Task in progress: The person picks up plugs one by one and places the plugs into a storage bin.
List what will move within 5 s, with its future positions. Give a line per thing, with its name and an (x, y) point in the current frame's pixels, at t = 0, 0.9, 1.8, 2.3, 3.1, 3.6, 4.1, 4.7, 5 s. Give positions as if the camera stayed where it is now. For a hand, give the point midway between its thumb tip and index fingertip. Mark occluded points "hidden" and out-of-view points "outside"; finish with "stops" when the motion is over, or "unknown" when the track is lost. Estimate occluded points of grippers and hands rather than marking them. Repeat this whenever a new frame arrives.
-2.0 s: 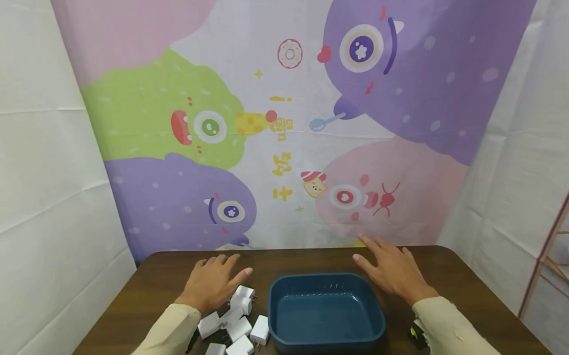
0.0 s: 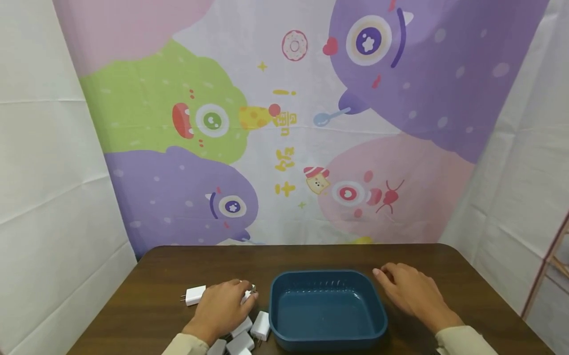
left hand: (253, 286) (255, 294) (264, 304) (260, 305) (241, 312) (230, 316) (228, 321) (228, 310) (231, 306)
right hand: (369, 268) (370, 280) (368, 294) stops

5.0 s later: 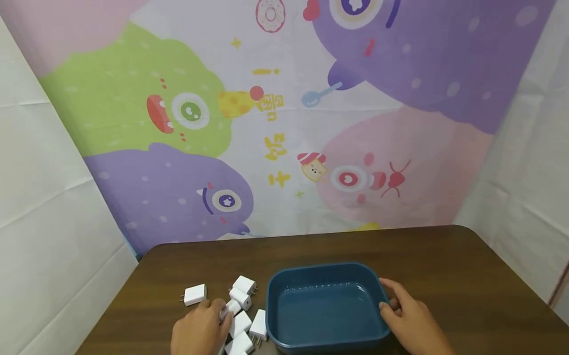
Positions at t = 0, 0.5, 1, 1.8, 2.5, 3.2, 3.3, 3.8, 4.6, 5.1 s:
white plug adapter: (231, 309) (231, 309) (233, 310) (231, 307) (234, 305) (241, 299) (242, 298) (249, 293) (269, 297) (279, 298)
left hand: (228, 306) (232, 303) (231, 309) (231, 302) (236, 294) (244, 290) (244, 287) (250, 283) (269, 285) (278, 285)

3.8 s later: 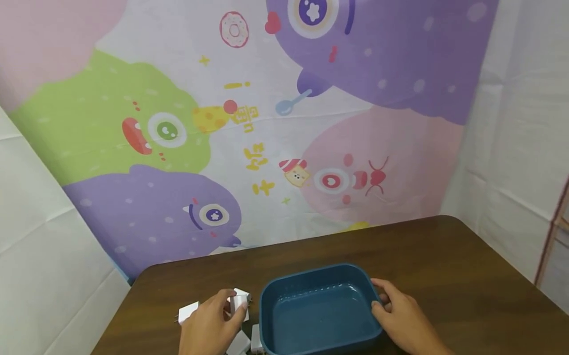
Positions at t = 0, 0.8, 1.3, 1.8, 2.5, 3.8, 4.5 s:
white plug adapter: (239, 305) (258, 307) (268, 307) (273, 308) (286, 317) (295, 328) (294, 328)
left hand: (241, 295) (260, 295) (268, 294) (275, 295) (288, 304) (291, 316) (287, 310)

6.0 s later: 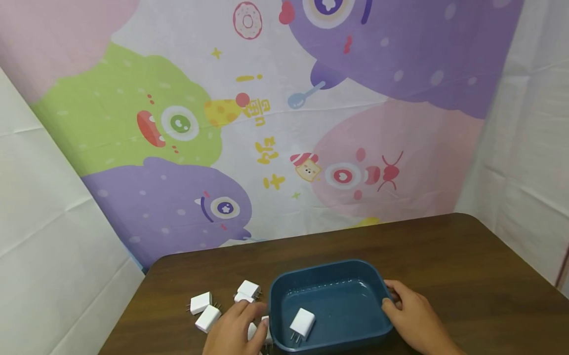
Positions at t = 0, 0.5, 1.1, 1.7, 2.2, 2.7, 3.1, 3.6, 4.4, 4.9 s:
left hand: (264, 308) (254, 318) (244, 327) (243, 332) (240, 333) (243, 329) (245, 330) (247, 329) (241, 330) (242, 327)

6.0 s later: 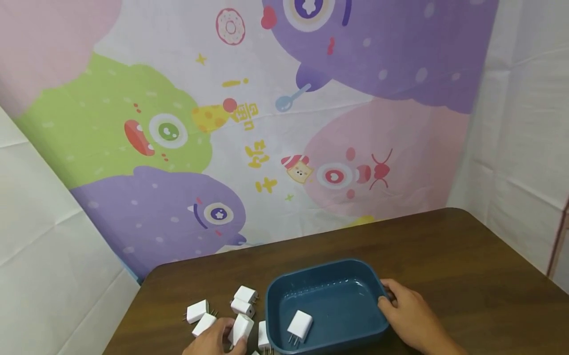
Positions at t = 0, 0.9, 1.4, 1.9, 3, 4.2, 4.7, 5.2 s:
white plug adapter: (242, 328) (243, 320) (243, 317) (247, 312) (264, 310) (283, 312) (290, 315) (298, 318)
left hand: (241, 324) (244, 315) (242, 311) (246, 307) (263, 306) (282, 308) (287, 310) (293, 313)

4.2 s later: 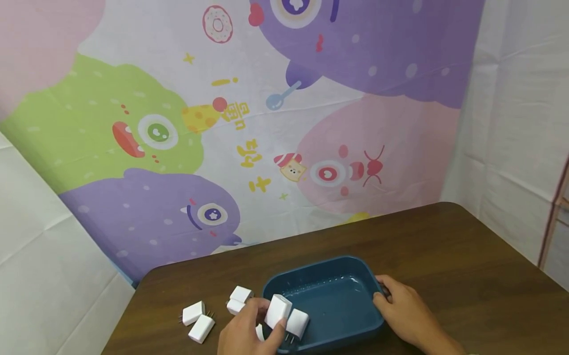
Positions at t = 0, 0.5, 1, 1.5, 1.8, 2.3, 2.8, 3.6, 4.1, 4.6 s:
white plug adapter: (278, 312) (285, 314) (293, 317) (298, 316) (301, 315) (305, 319) (312, 327) (319, 331) stops
left hand: (277, 307) (283, 310) (289, 312) (293, 311) (297, 311) (301, 314) (303, 315) (290, 305) (279, 304) (264, 311)

